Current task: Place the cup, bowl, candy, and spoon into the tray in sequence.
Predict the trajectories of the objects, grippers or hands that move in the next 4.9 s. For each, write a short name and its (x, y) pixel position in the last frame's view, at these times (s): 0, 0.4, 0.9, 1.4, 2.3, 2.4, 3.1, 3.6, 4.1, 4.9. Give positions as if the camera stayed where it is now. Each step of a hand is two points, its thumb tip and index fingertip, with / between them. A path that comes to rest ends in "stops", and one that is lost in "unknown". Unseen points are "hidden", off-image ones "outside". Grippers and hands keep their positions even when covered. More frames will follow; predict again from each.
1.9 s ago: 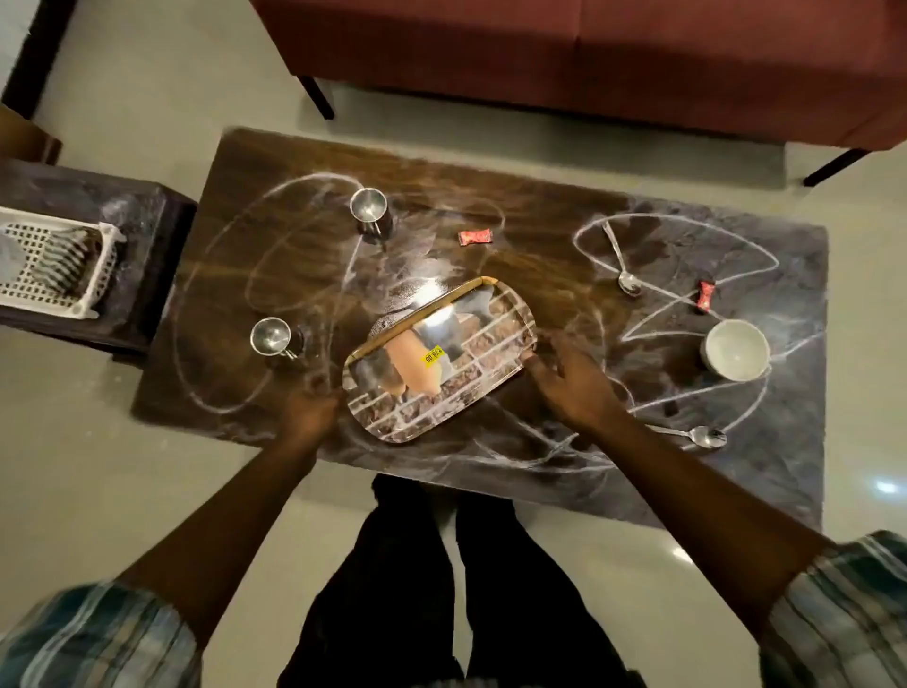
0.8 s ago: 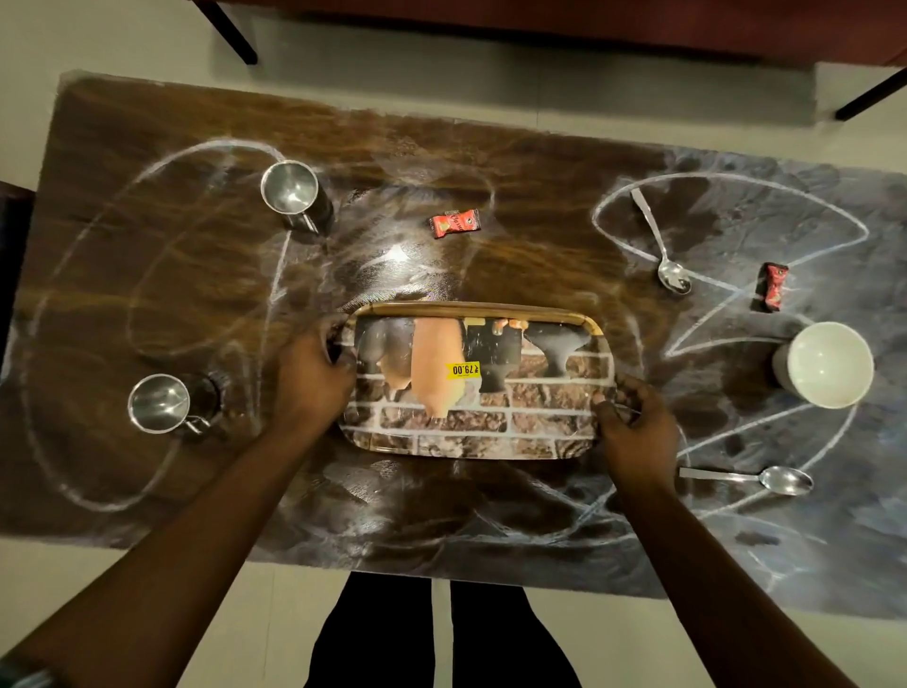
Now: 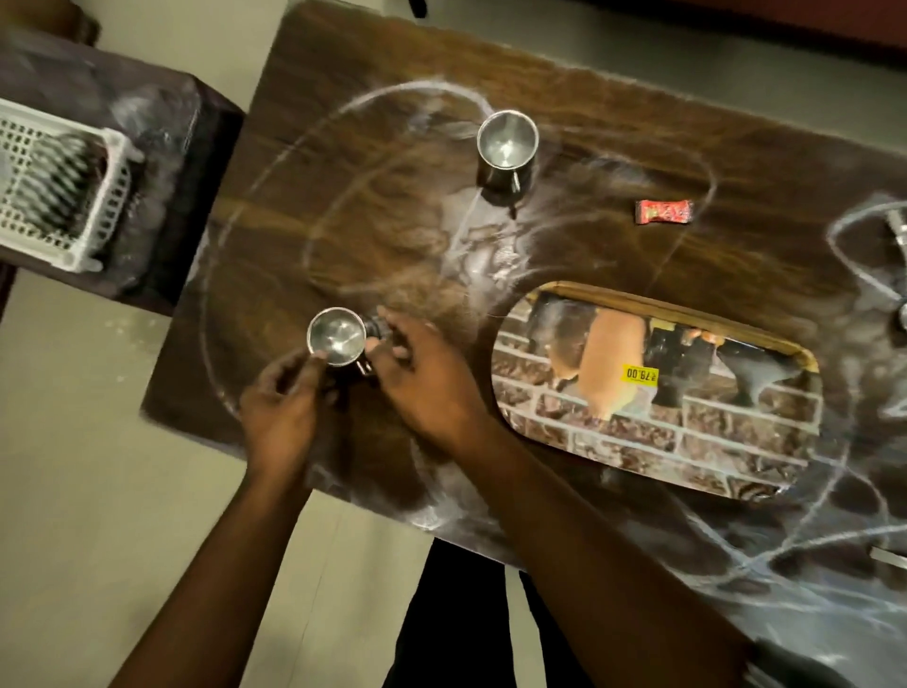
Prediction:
steel cup: (337, 336) (423, 314) (584, 314) stops
steel cup: (507, 142) (507, 142) (507, 142) (507, 142) (567, 141) (620, 145) (658, 330) stops
left hand: (323, 357)/(321, 353) (414, 318)/(418, 309) (557, 315)/(564, 312) (554, 309)/(553, 311) (536, 152)/(539, 140) (591, 158)/(590, 142) (634, 359)/(634, 356) (636, 362)/(634, 361) (877, 443)/(882, 416) outside
right hand: (371, 342)/(379, 309) (465, 315)/(468, 301) (615, 320)/(595, 315) (612, 317)/(591, 320) (599, 143)/(581, 152) (661, 152)/(642, 168) (691, 334)/(690, 373) (693, 332)/(689, 365) outside outside

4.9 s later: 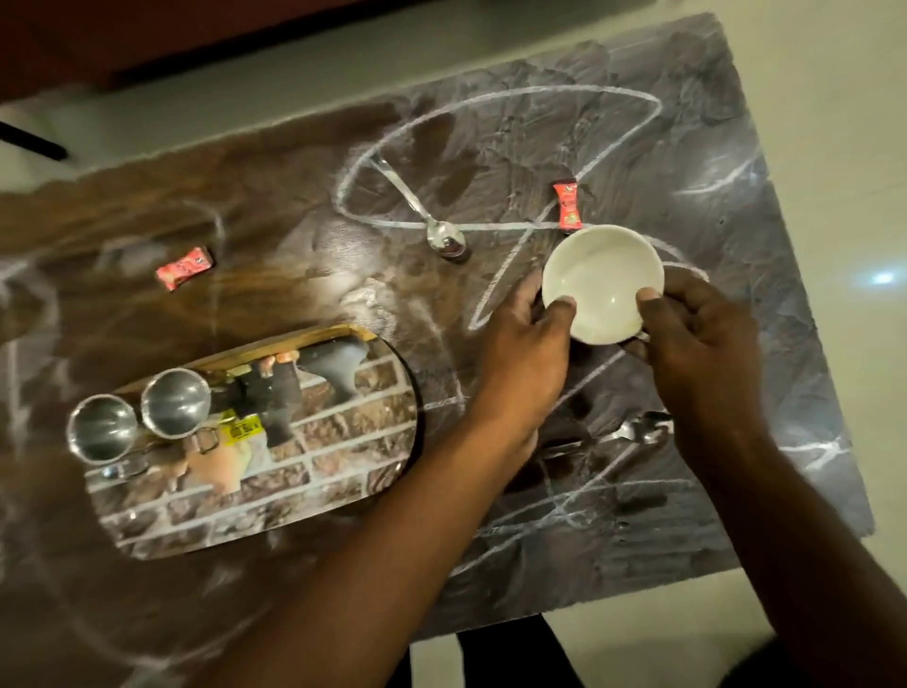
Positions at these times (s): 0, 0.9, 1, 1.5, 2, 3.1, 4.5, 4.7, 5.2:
white bowl: (602, 284) (188, 511) (197, 505) (190, 504) (162, 515) stops
red wrapped candy: (567, 206) (567, 206) (567, 206) (567, 206) (567, 206) (473, 245) (292, 383) stops
left hand: (558, 295)/(557, 260) (113, 539)/(120, 509) (121, 532)/(125, 501) (128, 525)/(130, 494) (204, 491)/(191, 489) (396, 345)/(404, 343) (295, 418)/(305, 415) (272, 415)/(273, 405) (268, 440)/(269, 425)
right hand: (647, 296)/(635, 282) (217, 501)/(209, 495) (227, 494)/(228, 483) (225, 495)/(230, 474) (381, 438)/(374, 427) (462, 238)/(467, 238) (263, 323)/(267, 332) (193, 276)/(185, 255) (211, 281)/(209, 273)

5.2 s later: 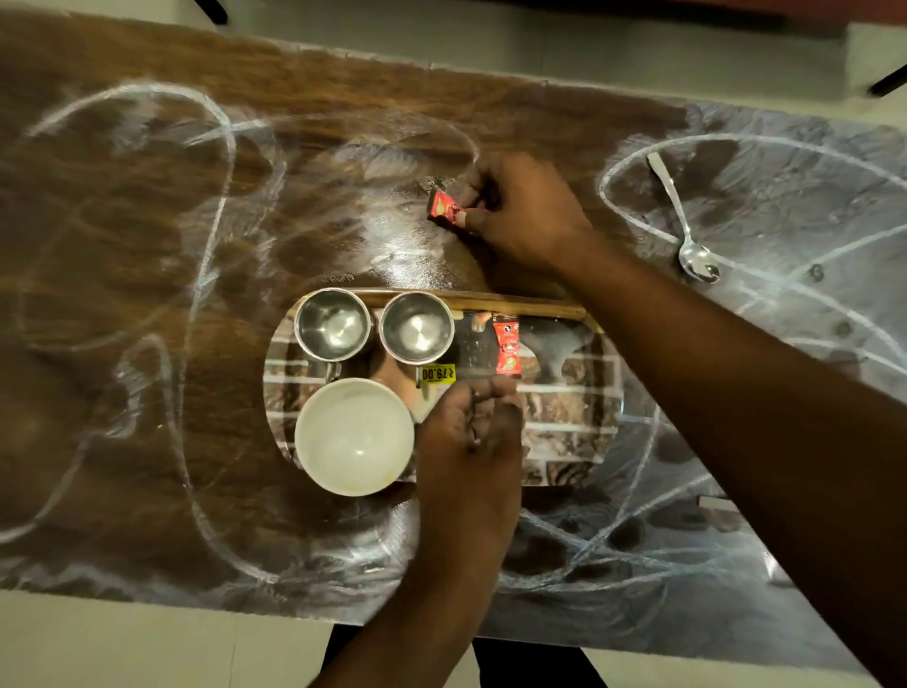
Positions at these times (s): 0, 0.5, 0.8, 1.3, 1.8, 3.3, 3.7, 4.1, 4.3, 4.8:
red wrapped candy: (448, 209) (580, 373) (545, 359) (548, 353) stops
steel spoon: (682, 221) (682, 221) (682, 221) (682, 221) (682, 221) (508, 411) (509, 405) (506, 404) (511, 407) (515, 406)
steel spoon: (720, 504) (720, 504) (720, 504) (720, 504) (720, 504) (720, 504) (720, 504) (720, 504) (720, 504) (807, 519)
left hand: (505, 400)/(518, 387) (556, 406)/(557, 390) (552, 387)/(560, 407) (540, 376)/(557, 392) (509, 371)/(483, 365) (484, 408)/(502, 423) (489, 410)/(503, 421) (495, 414)/(504, 424) (509, 416)/(516, 430) (710, 522)/(684, 497)
right hand: (466, 215)/(468, 207) (596, 346)/(570, 337) (568, 327)/(534, 323) (557, 319)/(537, 313) (708, 252)/(735, 243) (572, 417)/(579, 415) (572, 408)/(575, 405) (566, 400)/(584, 394) (592, 396)/(609, 383) (859, 519)/(875, 506)

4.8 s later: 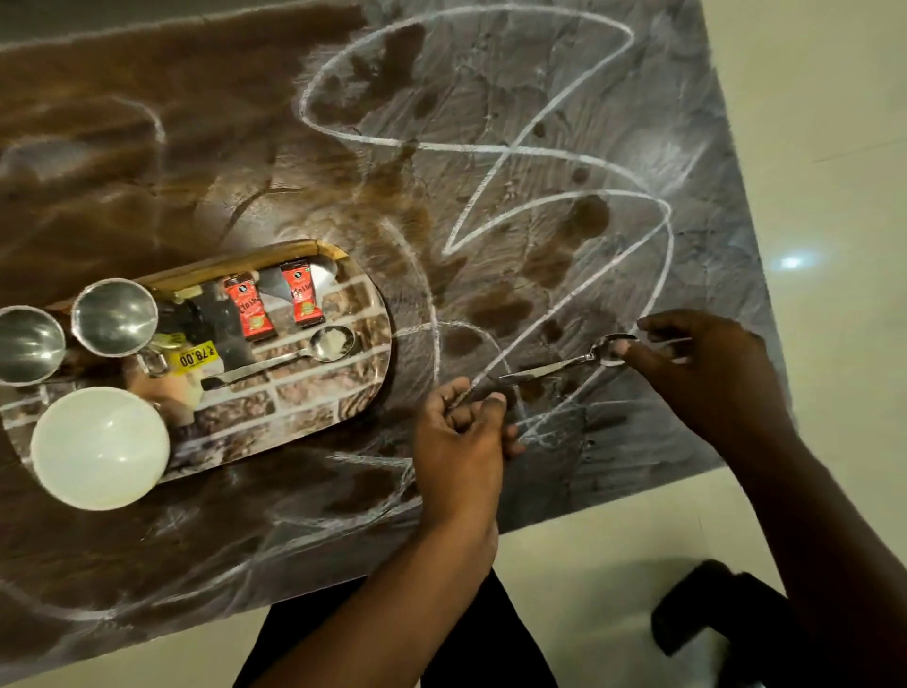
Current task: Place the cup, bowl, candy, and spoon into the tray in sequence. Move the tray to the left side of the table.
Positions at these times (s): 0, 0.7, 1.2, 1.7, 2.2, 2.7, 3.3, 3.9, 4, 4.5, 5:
printed serving tray: (196, 369) (196, 369) (196, 369) (196, 369) (196, 369) (196, 369) (182, 381) outside outside outside outside
steel cup: (25, 345) (25, 345) (25, 345) (25, 345) (25, 345) (25, 345) (2, 355) outside outside outside outside
steel cup: (115, 318) (115, 318) (115, 318) (115, 318) (115, 318) (115, 318) (111, 315) outside outside outside outside
white bowl: (99, 448) (99, 448) (99, 448) (99, 448) (99, 448) (99, 448) (82, 459) outside outside outside outside
red wrapped candy: (249, 306) (249, 306) (249, 306) (249, 306) (249, 306) (249, 306) (221, 313) outside outside outside outside
red wrapped candy: (302, 292) (302, 292) (302, 292) (302, 292) (302, 292) (302, 292) (277, 294) outside outside outside outside
steel spoon: (283, 357) (283, 357) (283, 357) (283, 357) (283, 357) (283, 357) (264, 361) outside outside outside outside
steel spoon: (574, 360) (490, 342) (295, 392) (304, 398) (301, 398) (305, 397) (288, 399) outside outside outside outside
left hand: (494, 396)/(472, 382) (426, 369)/(430, 370) (249, 405)/(263, 412) (262, 415)/(279, 421) (252, 419)/(266, 426) outside outside outside outside outside outside
right hand: (620, 342)/(638, 326) (549, 332)/(548, 328) (362, 367)/(365, 368) (361, 373)/(362, 380) (353, 371)/(358, 368) (374, 299)/(370, 285) (356, 308)/(342, 296) outside outside outside outside

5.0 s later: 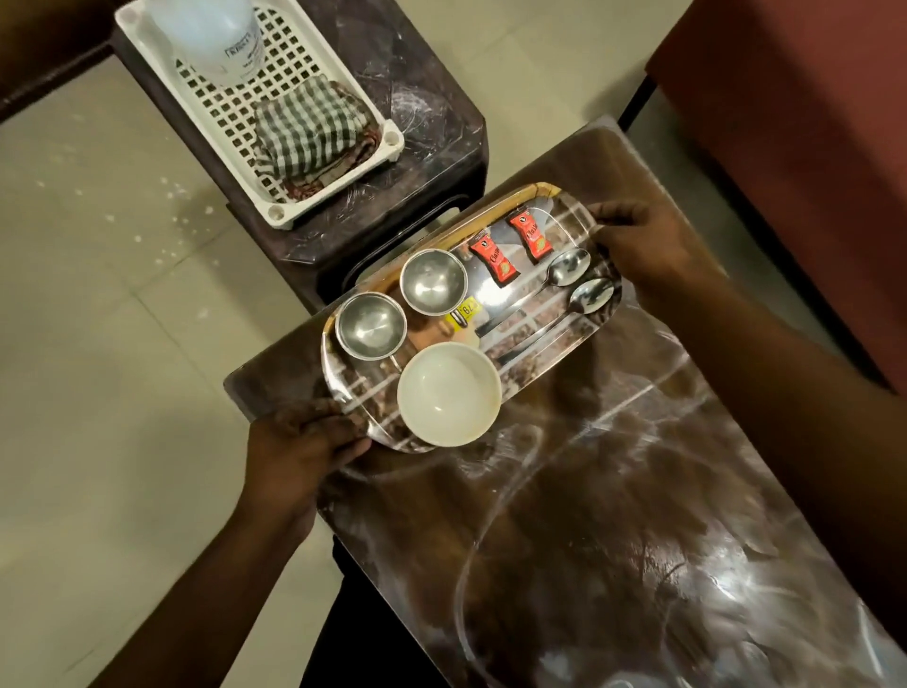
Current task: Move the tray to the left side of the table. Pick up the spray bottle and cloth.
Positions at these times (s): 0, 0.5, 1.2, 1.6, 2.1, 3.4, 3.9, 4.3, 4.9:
white spray bottle with black nozzle: (210, 31) (210, 31) (210, 31) (210, 31) (210, 31) outside outside (310, 629) outside
green checkered cloth: (309, 128) (309, 128) (309, 128) (309, 128) (309, 128) (299, 42) (280, 207) outside outside
left hand: (357, 426)/(360, 415) (359, 426)/(359, 417) (227, 447)/(237, 442) outside outside outside unknown
right hand: (603, 241)/(585, 229) (587, 253)/(571, 239) (505, 370)/(504, 320) (290, 406)/(304, 335) (112, 182)/(176, 166) (294, 45)/(294, 46) (176, 179)/(323, 190) outside outside

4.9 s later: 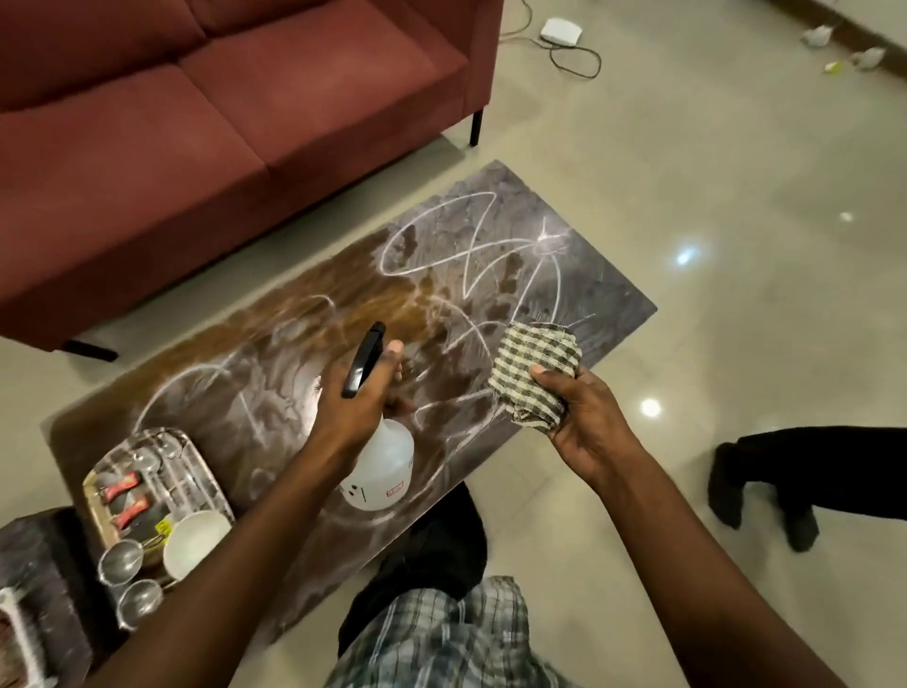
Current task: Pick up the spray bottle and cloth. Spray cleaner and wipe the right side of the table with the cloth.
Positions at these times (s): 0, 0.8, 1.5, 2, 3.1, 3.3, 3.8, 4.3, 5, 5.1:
white spray bottle with black nozzle: (376, 447) (504, 245) (512, 251) (518, 258) (547, 295) (547, 294) (548, 296) (566, 314) (570, 336) (575, 339)
green checkered cloth: (534, 373) (582, 208) (529, 145) (508, 205) (513, 189) (550, 223) (536, 240) (569, 245) (580, 259) (560, 229)
left hand: (402, 335)/(405, 359) (519, 166)/(516, 187) (514, 180)/(514, 200) (514, 191)/(515, 211) (549, 230)/(547, 251) (548, 229)/(541, 247) (551, 231)/(545, 255) (576, 255)/(572, 269) (595, 276)/(585, 292) (601, 280)/(591, 296)
right hand: (535, 369)/(531, 347) (583, 206)/(577, 193) (531, 147)/(524, 135) (519, 199)/(495, 192) (527, 195)/(503, 187) (567, 222)/(544, 223) (554, 234)/(531, 236) (585, 244)/(561, 245) (594, 254)/(571, 249) (580, 235)/(555, 225)

